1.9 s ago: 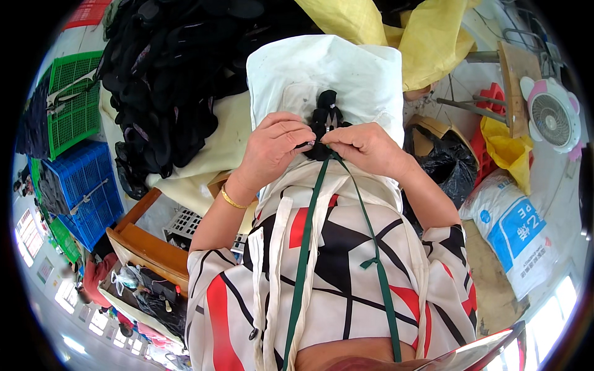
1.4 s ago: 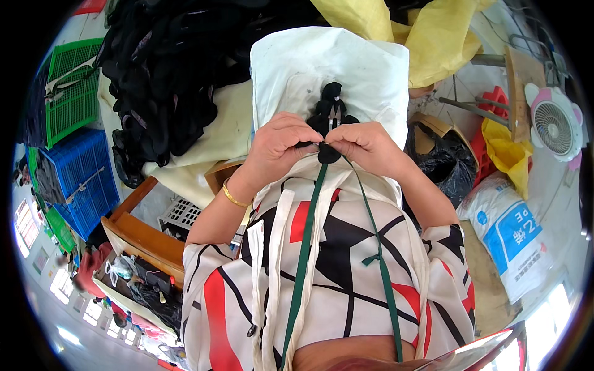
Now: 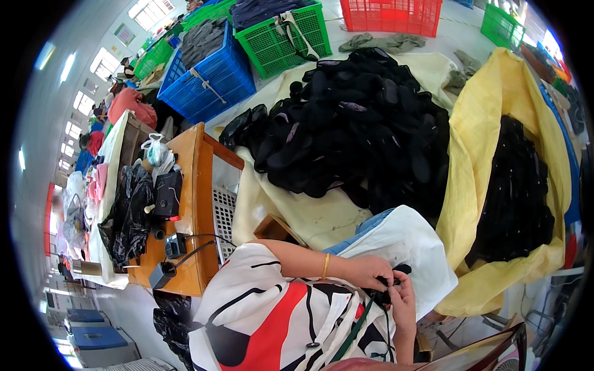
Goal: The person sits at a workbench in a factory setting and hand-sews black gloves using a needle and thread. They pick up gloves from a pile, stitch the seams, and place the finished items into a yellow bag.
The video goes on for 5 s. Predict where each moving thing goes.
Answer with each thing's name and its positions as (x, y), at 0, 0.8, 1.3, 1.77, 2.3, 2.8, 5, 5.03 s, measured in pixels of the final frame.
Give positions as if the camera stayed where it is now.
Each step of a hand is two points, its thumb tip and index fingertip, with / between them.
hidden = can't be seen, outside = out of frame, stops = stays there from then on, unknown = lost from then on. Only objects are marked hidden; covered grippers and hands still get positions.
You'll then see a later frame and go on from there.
black cloth shoe: hidden hidden hidden hidden hidden (385, 192) (381, 252) (381, 252)
black fabric bow with rhinestone: (384, 282) (389, 280) (392, 270) (399, 278) hidden hidden hidden hidden
left hand: (381, 291)/(387, 287) (385, 287)/(389, 281) (392, 275)/(393, 271) (397, 279)/(398, 279) (401, 170)/(400, 167) (396, 181)/(397, 174) (390, 254)/(393, 252) (390, 254)/(393, 251)
right hand: (390, 288)/(392, 276) (397, 283)/(398, 286) (432, 283)/(436, 284) (405, 279)/(402, 279) (423, 273)/(422, 274) (430, 268)/(428, 270) (391, 270)/(391, 268) (391, 270)/(390, 268)

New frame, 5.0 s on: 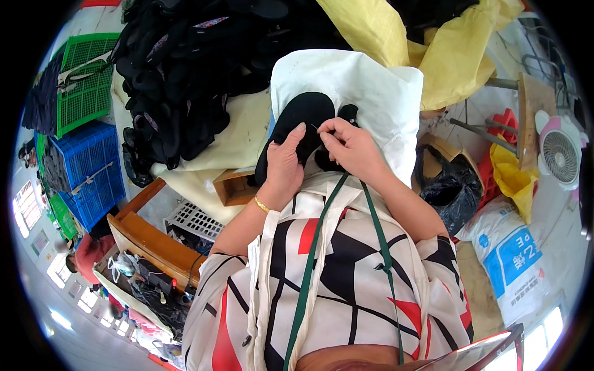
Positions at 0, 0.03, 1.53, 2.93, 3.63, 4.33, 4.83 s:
black cloth shoe: (293, 133) (293, 133) (294, 134) (338, 119) stops
black fabric bow with rhinestone: hidden hidden hidden (335, 129) (335, 136) (336, 138) (340, 150)
sewing needle with thread: (315, 127) (315, 127) (311, 129) hidden (353, 140) (341, 145) (344, 149)
left hand: (302, 126)/(306, 118) (303, 126)/(306, 117) (301, 127)/(305, 123) (346, 136)/(336, 138) (329, 130)/(335, 136) (328, 130)/(333, 138) (336, 140)/(336, 138)
right hand: (325, 138)/(323, 134) (324, 137)/(322, 134) (319, 137)/(318, 132) (378, 130)/(375, 134) (359, 150)/(355, 150) (349, 150)/(345, 147) (351, 152)/(347, 154)

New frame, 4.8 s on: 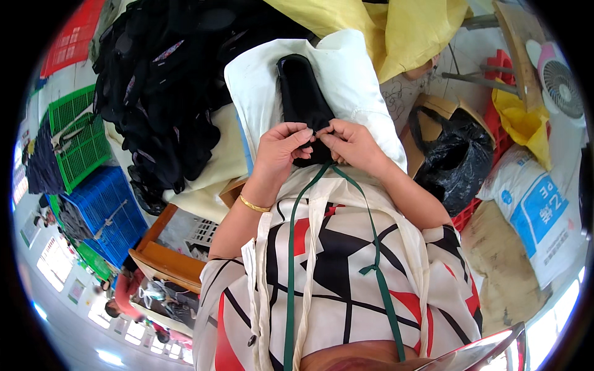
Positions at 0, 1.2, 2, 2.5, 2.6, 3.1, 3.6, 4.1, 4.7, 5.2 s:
sewing needle with thread: (316, 135) (319, 128) (331, 150) (315, 131) (314, 133) (314, 134) (310, 134) (301, 118) (288, 96) (294, 109)
left hand: (304, 129)/(306, 127) (318, 137)/(316, 133) (313, 148)/(312, 142) (308, 151)/(309, 145) (309, 151)/(309, 146) (307, 150)/(308, 145) (308, 152)/(307, 145) (307, 152)/(309, 144) (307, 149)/(304, 141) (307, 145)/(302, 138)
right hand: (324, 137)/(321, 140) (326, 128)/(328, 115) (338, 137)/(337, 144) (328, 130)/(330, 128) (326, 133)/(328, 131) (328, 135)/(323, 131) (319, 134)/(318, 128) (304, 129)/(302, 127) (288, 102)/(292, 111) (305, 107)/(307, 104)

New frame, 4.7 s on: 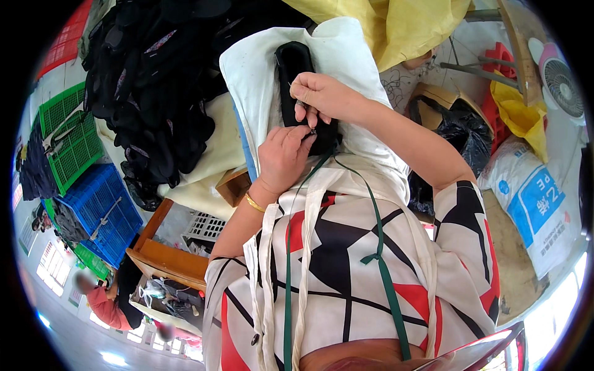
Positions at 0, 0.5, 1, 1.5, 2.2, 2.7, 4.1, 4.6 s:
sewing needle with thread: (291, 84) (298, 97) (316, 126) (316, 128) hidden hidden hidden (285, 55)
left hand: (310, 139)/(308, 131) (311, 135)/(306, 127) (309, 136)/(303, 131) (309, 135)/(304, 130) (310, 141)/(307, 134) (308, 143)/(311, 133) (310, 138)/(308, 131) (305, 142)/(291, 141)
right hand: (291, 91)/(294, 99) (309, 96)/(311, 93) (330, 128)/(332, 126) (333, 129)/(334, 127) (317, 127)/(320, 119) (303, 124)/(306, 122) (276, 90)/(279, 97) (287, 63)/(286, 73)

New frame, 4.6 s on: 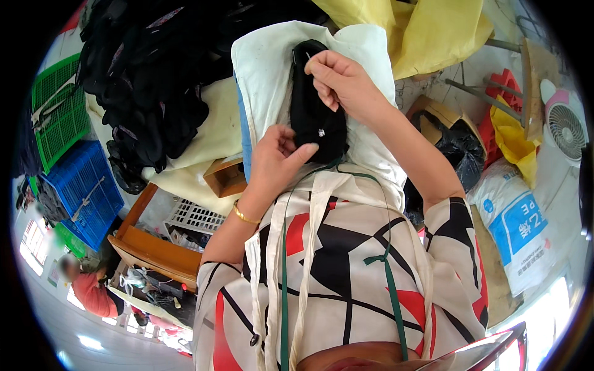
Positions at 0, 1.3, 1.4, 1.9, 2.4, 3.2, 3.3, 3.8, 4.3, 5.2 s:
black cloth shoe: (316, 104) (248, 144) (250, 142) (247, 131) (289, 134) (282, 131) (283, 132) (285, 122) (288, 132) (288, 133)
black fabric bow with rhinestone: (321, 133) (247, 108) (250, 103) (245, 98) (257, 111) stops
sewing needle with thread: (308, 56) (271, 115) (276, 104) hidden hidden hidden hidden hidden (271, 115) (265, 113)
left hand: (311, 148)/(295, 143) (231, 89)/(238, 80) (227, 78)/(221, 79) (252, 124)/(226, 118) (272, 135)/(265, 136) (249, 104)/(245, 121) (251, 106)/(246, 121) (277, 109)/(252, 112) (253, 112)/(252, 115) (252, 112)/(254, 116)
right hand: (310, 64)/(306, 74) (282, 111)/(276, 103) (286, 106)/(282, 94) (272, 116)/(277, 106) (278, 103)/(278, 92) (280, 126)/(297, 129) (283, 130)/(299, 133) (277, 159)/(279, 144) (283, 125)/(280, 122) (278, 120)/(276, 115)

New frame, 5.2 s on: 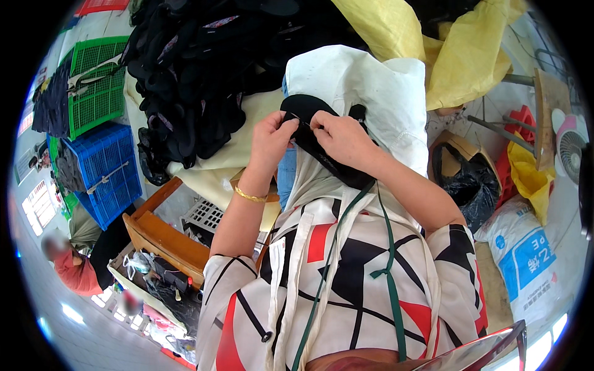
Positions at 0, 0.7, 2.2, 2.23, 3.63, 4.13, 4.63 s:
black cloth shoe: (327, 143) (326, 142) (334, 143) (335, 143) (334, 146) (319, 145) (333, 179)
black fabric bow with rhinestone: (302, 124) (303, 123) (308, 121) (309, 121) (311, 118) (330, 110) (356, 149)
sewing needle with thread: (307, 123) hidden hidden hidden hidden (340, 114) (400, 143)
left hand: (296, 120)/(297, 124) (299, 117)/(300, 123) (305, 116)/(302, 121) (305, 117)/(303, 122) (310, 128)/(306, 113) (319, 112)/(329, 99) (345, 152)/(356, 141)
right hand: (319, 131)/(317, 127) (320, 129)/(322, 128) (311, 82)/(313, 96) (313, 79)/(315, 93) (321, 117)/(326, 113) (341, 129)/(356, 132) (391, 148)/(391, 145)

